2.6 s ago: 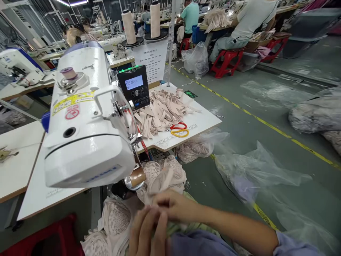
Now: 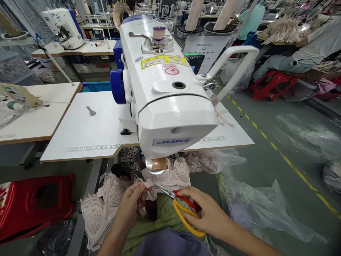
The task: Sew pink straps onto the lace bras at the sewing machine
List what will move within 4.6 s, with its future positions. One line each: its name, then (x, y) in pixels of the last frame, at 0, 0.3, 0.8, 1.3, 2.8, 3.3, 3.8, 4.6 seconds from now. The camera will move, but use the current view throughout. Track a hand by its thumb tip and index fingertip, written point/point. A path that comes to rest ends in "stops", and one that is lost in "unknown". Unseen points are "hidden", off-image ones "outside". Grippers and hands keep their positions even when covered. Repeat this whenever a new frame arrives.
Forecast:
red and yellow scissors: (183, 206) (175, 207) (175, 201) (208, 130) stops
pale pink lace bra: (169, 176) (168, 176) (167, 176) (166, 178) (173, 176) (185, 181) (182, 170) (178, 167)
left hand: (146, 183)/(150, 192) (147, 183)/(146, 194) (147, 183)/(146, 194) (153, 185)/(156, 193) (158, 181)/(160, 161) (155, 177)/(157, 158) (157, 179)/(158, 158) (158, 177)/(160, 158)
right hand: (183, 211)/(175, 196) (180, 217)/(170, 198) (175, 205)/(168, 193) (180, 168)/(177, 155) unknown

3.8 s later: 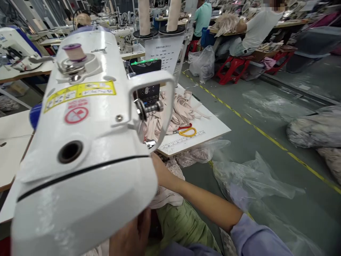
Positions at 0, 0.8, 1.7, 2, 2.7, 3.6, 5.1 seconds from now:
pale pink lace bra: (168, 191) (159, 189) (164, 186) (172, 198) (194, 241) (170, 219) (156, 183)
left hand: (144, 209)/(138, 187) (145, 207)/(141, 185) (159, 227)/(144, 212) outside/(172, 236) outside outside (144, 209)/(135, 194)

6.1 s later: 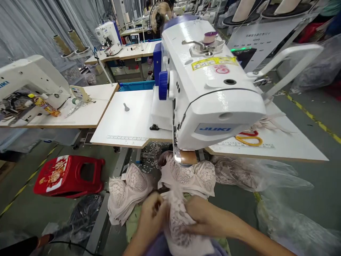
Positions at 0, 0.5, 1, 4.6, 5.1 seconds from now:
pale pink lace bra: (181, 224) (191, 207) (199, 192) (186, 184) (180, 181)
right hand: (176, 233)/(188, 226) (232, 131)/(231, 134) (231, 104)/(225, 108) (188, 138)/(190, 137) (186, 137)/(188, 134)

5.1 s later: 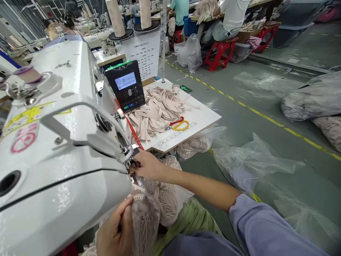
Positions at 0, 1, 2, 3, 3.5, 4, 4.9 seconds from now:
pale pink lace bra: (156, 203) (153, 207) (158, 203) (154, 201) (158, 203) (187, 224) (159, 243)
pink bra strap: (136, 181) hidden hidden (130, 178) (128, 188) (202, 169) (152, 228)
left hand: (129, 208)/(131, 200) (132, 207)/(134, 194) (127, 204)/(128, 194) (127, 196)/(128, 200) (127, 205)/(129, 217) (172, 241)/(170, 252) (150, 235)/(153, 231)
right hand: (128, 169)/(127, 167) (132, 168)/(131, 169) (132, 166)/(129, 167) (129, 164)/(129, 162) (130, 164)/(130, 165) (206, 138)/(213, 143) (156, 231)/(154, 226)

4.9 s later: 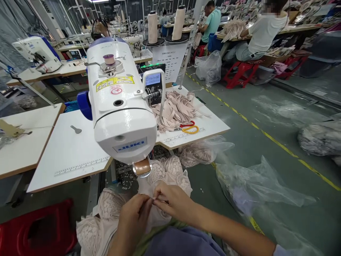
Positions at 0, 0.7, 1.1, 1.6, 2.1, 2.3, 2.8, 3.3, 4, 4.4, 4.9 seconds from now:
pale pink lace bra: (157, 210) (152, 226) (155, 226) (155, 222) (155, 218) (153, 222) (159, 208) (159, 210) (157, 207) (157, 186) (155, 184)
pink bra strap: (152, 198) (144, 200) (143, 203) (143, 205) (143, 198) (143, 202) (146, 193) (152, 194) (154, 190) (145, 166) hidden
left hand: (151, 201)/(152, 201) (144, 210)/(146, 213) (141, 212)/(146, 211) (141, 205)/(141, 210) (142, 198)/(141, 202) (142, 201)/(144, 201) (141, 197)/(145, 196) (148, 199)/(152, 198) (148, 193)/(151, 200) (134, 181)/(140, 171) (133, 179)/(140, 168)
right hand: (156, 201)/(155, 197) (154, 225)/(153, 226) (152, 223)/(152, 226) (149, 212)/(149, 218) (148, 206)/(144, 210) (147, 209)/(145, 213) (151, 191)/(147, 193) (156, 195)/(155, 200) (153, 193)/(152, 194) (148, 165)/(153, 170) (147, 169)/(143, 165)

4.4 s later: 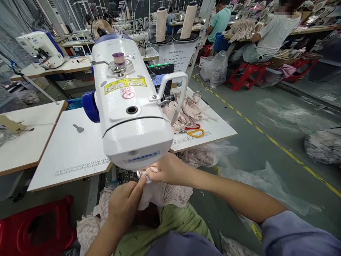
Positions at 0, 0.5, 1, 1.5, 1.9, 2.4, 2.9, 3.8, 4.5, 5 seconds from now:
pale pink lace bra: (163, 193) (161, 191) (161, 191) (167, 182) (169, 181) (170, 180) (170, 180) (147, 230) (160, 214) (164, 215)
pink bra strap: (149, 171) hidden hidden hidden hidden hidden hidden (126, 200) (133, 197) (137, 196)
left hand: (138, 186)/(144, 176) (137, 184)/(144, 173) (138, 183)/(146, 172) (142, 181)/(146, 170) (141, 181)/(144, 168) (142, 182)/(144, 175) (142, 181)/(146, 168) (122, 208)/(131, 207) (130, 196)/(136, 198) (136, 197)/(141, 200)
right hand: (153, 170)/(158, 176) (152, 175)/(147, 170) (157, 176)/(154, 161) (155, 163)/(146, 157) (154, 161)/(146, 156) (155, 161)/(146, 157) (155, 162)/(147, 153) (134, 230)/(131, 213) (138, 208)/(137, 209) (139, 200)/(136, 199)

